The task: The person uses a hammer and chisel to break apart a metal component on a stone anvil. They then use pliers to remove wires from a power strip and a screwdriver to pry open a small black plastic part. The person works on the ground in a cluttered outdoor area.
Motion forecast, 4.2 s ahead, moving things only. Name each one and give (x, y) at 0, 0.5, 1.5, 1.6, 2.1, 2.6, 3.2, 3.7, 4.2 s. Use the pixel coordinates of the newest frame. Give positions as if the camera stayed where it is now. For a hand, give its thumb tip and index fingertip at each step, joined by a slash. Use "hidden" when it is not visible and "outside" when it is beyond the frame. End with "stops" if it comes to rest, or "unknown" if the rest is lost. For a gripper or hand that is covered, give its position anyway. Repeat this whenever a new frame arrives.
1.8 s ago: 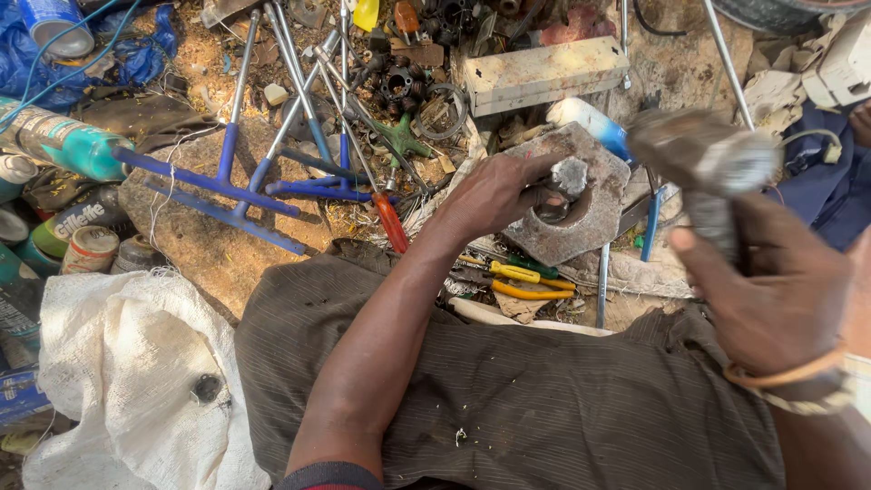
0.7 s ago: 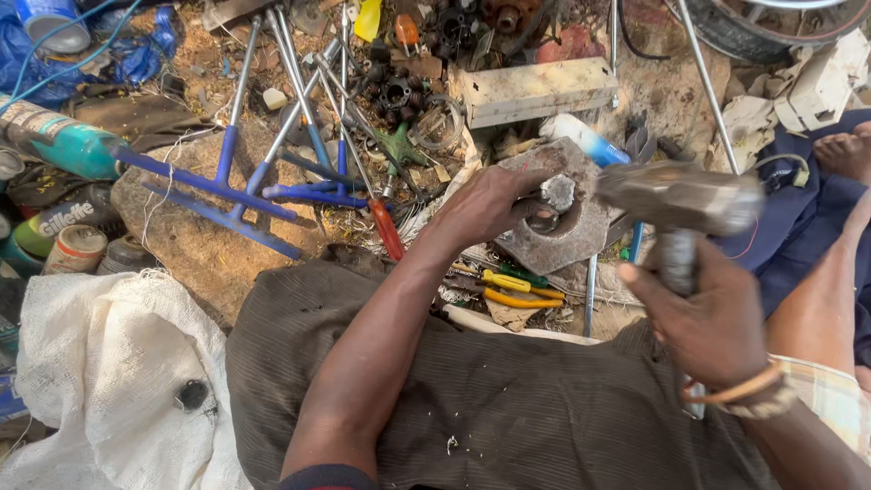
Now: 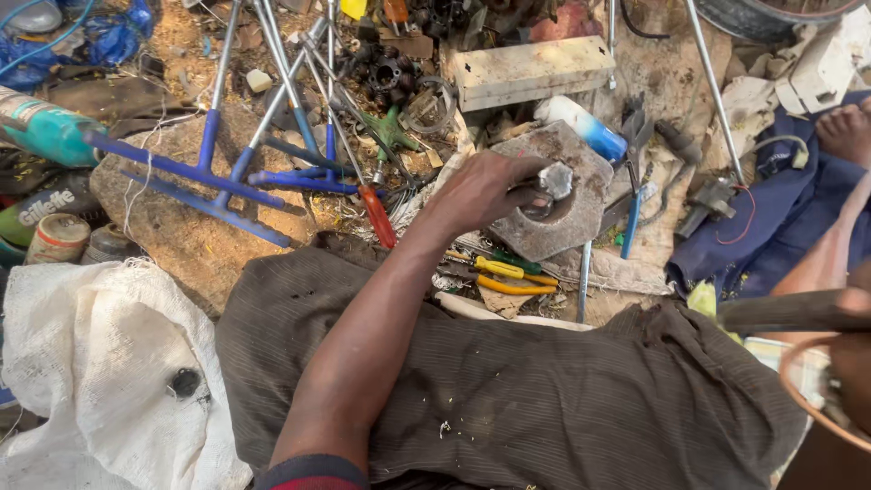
steel-handled hammer: (803, 312) (759, 346) (645, 240) (644, 243) (627, 247) (630, 251) (643, 253) (649, 236) (653, 236)
short steel chisel: (554, 182) (553, 181) (461, 173) (453, 172) stops
small silver cast-metal component with red wire: (538, 208) (538, 208) (538, 208) (540, 190) (542, 184) (569, 180) (578, 222) (559, 213) (559, 218)
left hand: (539, 200)/(553, 170) (535, 196)/(547, 170) (468, 173)/(455, 168) (510, 206)/(479, 183) (497, 171)/(510, 170) (529, 203)/(521, 169) (517, 230)/(550, 204) (530, 232)/(539, 207) (536, 241)/(550, 202)
right hand: (765, 248)/(802, 245) (729, 272)/(764, 267) (612, 240)/(616, 245) (609, 241)/(612, 246) (598, 244)/(599, 251) (602, 246)/(601, 251) (614, 247)/(611, 250) (634, 244)/(615, 252) (640, 235)/(623, 248)

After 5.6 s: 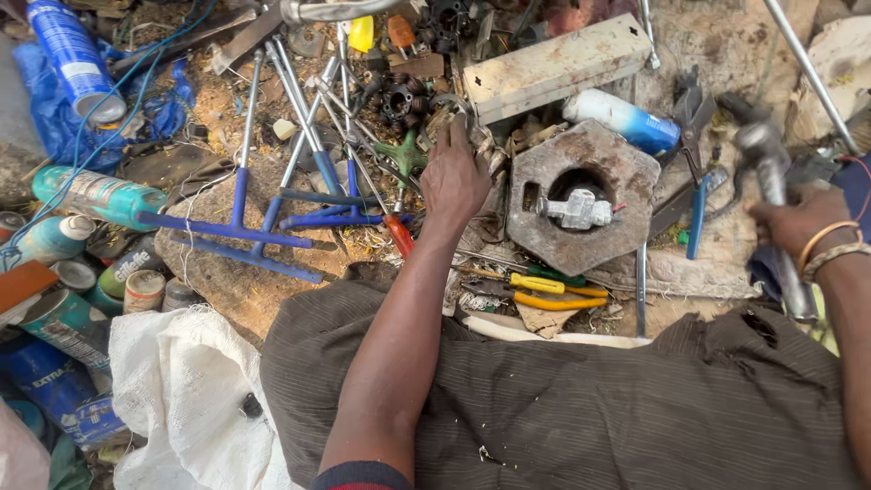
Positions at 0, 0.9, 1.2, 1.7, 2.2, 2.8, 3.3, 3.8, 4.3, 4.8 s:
steel-handled hammer: (778, 204) (745, 202) (734, 202) stops
small silver cast-metal component with red wire: (577, 210) (577, 210) (577, 210) (577, 210) (577, 210) (592, 203) (590, 225) (536, 200) (535, 190) (530, 215)
left hand: (478, 157)/(456, 121) outside outside (429, 386)/(414, 379) outside (583, 200)/(588, 155) (573, 257)/(585, 201) (455, 155)/(466, 143) (461, 261)/(480, 225) (238, 424)/(190, 434)
right hand: (748, 206)/(768, 207) (633, 185)/(666, 157) (628, 188)/(650, 163) (682, 181)/(704, 158) (748, 261)/(761, 216) (660, 254)/(665, 215) (581, 246)/(588, 187) (535, 215)/(560, 183) (544, 196)/(566, 172) (542, 204)/(570, 182)

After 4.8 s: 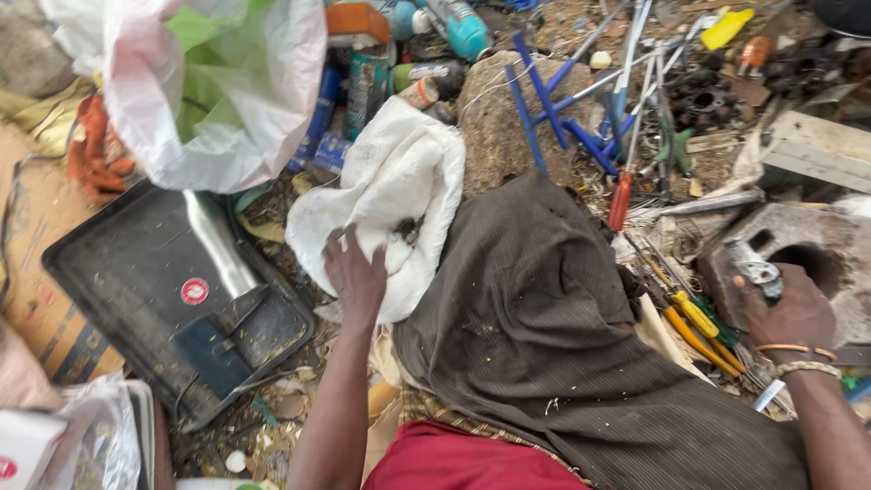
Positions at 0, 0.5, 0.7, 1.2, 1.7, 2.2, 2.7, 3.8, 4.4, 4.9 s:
short steel chisel: (710, 204) (710, 204) (710, 204) (710, 204) (710, 204) (712, 208) (792, 199) (830, 266) (840, 277) (839, 261)
small silver cast-metal component with red wire: (753, 267) (772, 266) (794, 262) (809, 229) (795, 231) (816, 234) (833, 243) stops
left hand: (381, 248)/(353, 226) (407, 197)/(385, 167) (678, 196)/(701, 164) (758, 216)/(736, 222) (707, 167)/(700, 170) (686, 226)/(672, 212) (789, 224)/(798, 197) (787, 277)/(820, 249) (800, 281)/(847, 259) (810, 279)/(838, 247)
right hand: (737, 276)/(772, 278) (728, 280)/(778, 272) (776, 271)/(760, 270) (750, 271)/(782, 249) (733, 275)/(764, 252) (719, 278)/(778, 249) outside outside outside (834, 381)/(849, 399)

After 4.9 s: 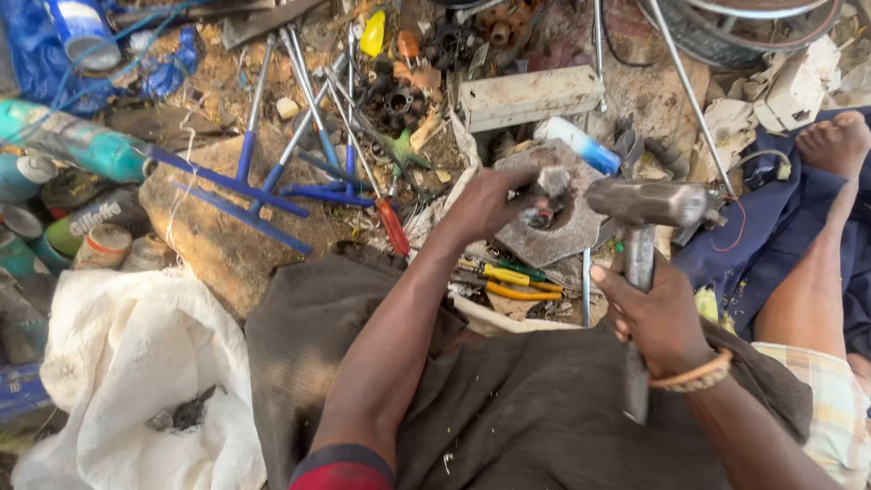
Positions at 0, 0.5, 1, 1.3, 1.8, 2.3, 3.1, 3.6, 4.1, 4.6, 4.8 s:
steel-handled hammer: (640, 256) (566, 310) (558, 313) (560, 310) (557, 309) (558, 305) (557, 307) (555, 305) (545, 308) stops
short steel chisel: (551, 184) (466, 171) (460, 201) stops
T-wrench with dark teal handle: (325, 147) (325, 147) (325, 147) (325, 147) (313, 150) (301, 153) (305, 159) stops
left hand: (547, 202)/(547, 168) (458, 187)/(450, 176) (397, 137)/(372, 127) (390, 131)/(372, 113) (321, 102)/(313, 106) (290, 142)/(271, 149) (282, 152)/(276, 150) (403, 191)/(384, 184) (402, 161)/(406, 163) (407, 194)/(405, 200) (394, 186)/(395, 196)
right hand: (600, 277)/(614, 282) (549, 302)/(554, 300) (540, 303)/(540, 306) (540, 298)/(539, 302) (538, 296)/(536, 300) (539, 295)/(533, 299) (538, 295)/(533, 298) (538, 294)/(534, 298) (530, 298)/(530, 305) stops

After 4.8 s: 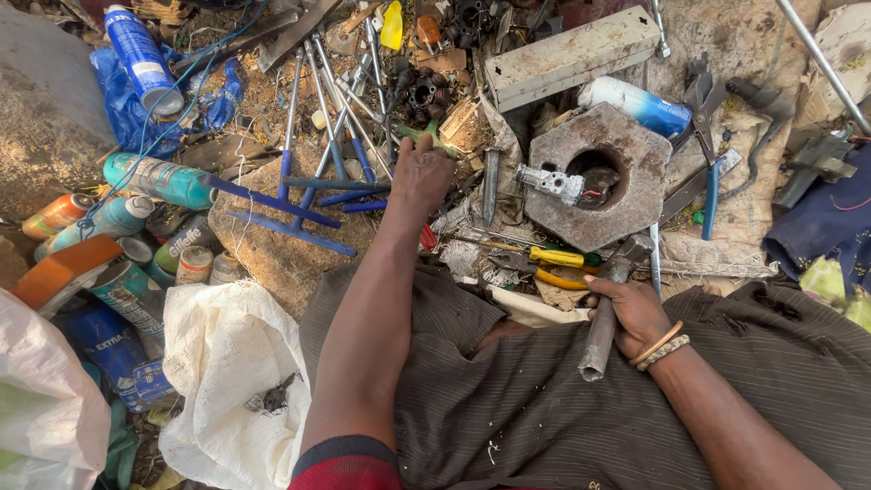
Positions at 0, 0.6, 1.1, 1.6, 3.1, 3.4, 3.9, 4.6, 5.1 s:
steel-handled hammer: (611, 290) (608, 291) (614, 291) (615, 290) (613, 294) (613, 294) (775, 298) (699, 214) (750, 199)
all-metal T-wrench with dark crossbar: hidden (478, 127) (513, 113) (433, 57) (515, 165) (523, 174) (543, 170) (545, 166) (502, 110)
left hand: (436, 173)/(439, 183) (465, 143)/(493, 108) (528, 127)/(513, 85) (447, 64)/(441, 47) (567, 165)/(553, 134) (566, 177)/(552, 160) (576, 163)/(585, 157) (583, 163)/(585, 159) (517, 111)/(516, 132)
right hand: (592, 278)/(592, 285) (589, 279)/(587, 284) (593, 280)/(589, 284) (595, 280)/(593, 283) (593, 279)/(593, 284) (593, 282)/(592, 286) (755, 288)/(762, 259) (680, 215)/(675, 220) (739, 181)/(732, 199)

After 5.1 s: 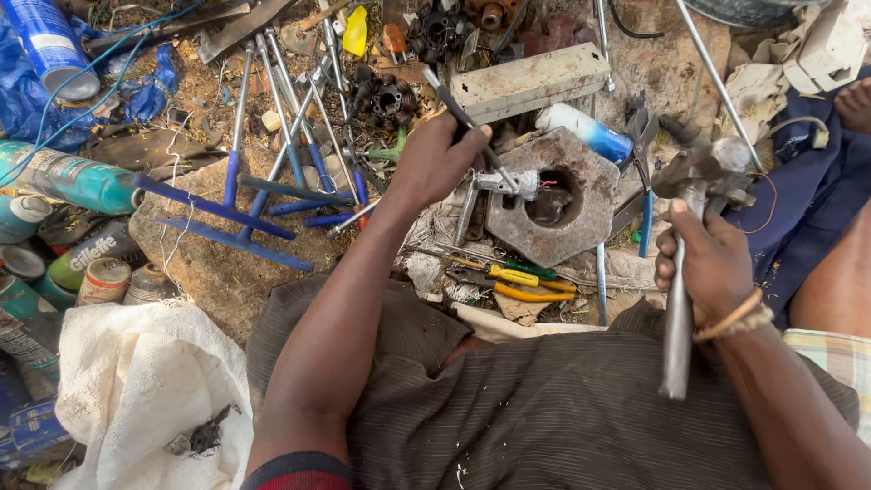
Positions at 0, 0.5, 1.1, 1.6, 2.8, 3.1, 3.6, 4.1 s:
steel-handled hammer: (690, 225) (641, 238) (535, 300) stops
small silver cast-metal component with red wire: (508, 184) (505, 194) (523, 205) (498, 167) (505, 202) (504, 205) (499, 188) (504, 188)
all-metal T-wrench with dark crossbar: (470, 129) (409, 146) stops
left hand: (482, 131)/(478, 151) (503, 204)/(498, 154) (531, 214)/(527, 165) (515, 174)/(499, 143) (527, 149)/(542, 172) (531, 159)/(541, 170) (509, 137)/(513, 163) (515, 140)/(535, 173)
right hand: (676, 208)/(670, 224) (621, 220)/(621, 227) (539, 226)/(548, 193) (618, 179)/(620, 168) (536, 225)/(523, 206) (521, 229)/(521, 209) (512, 209)/(522, 196) (517, 211)/(528, 197)

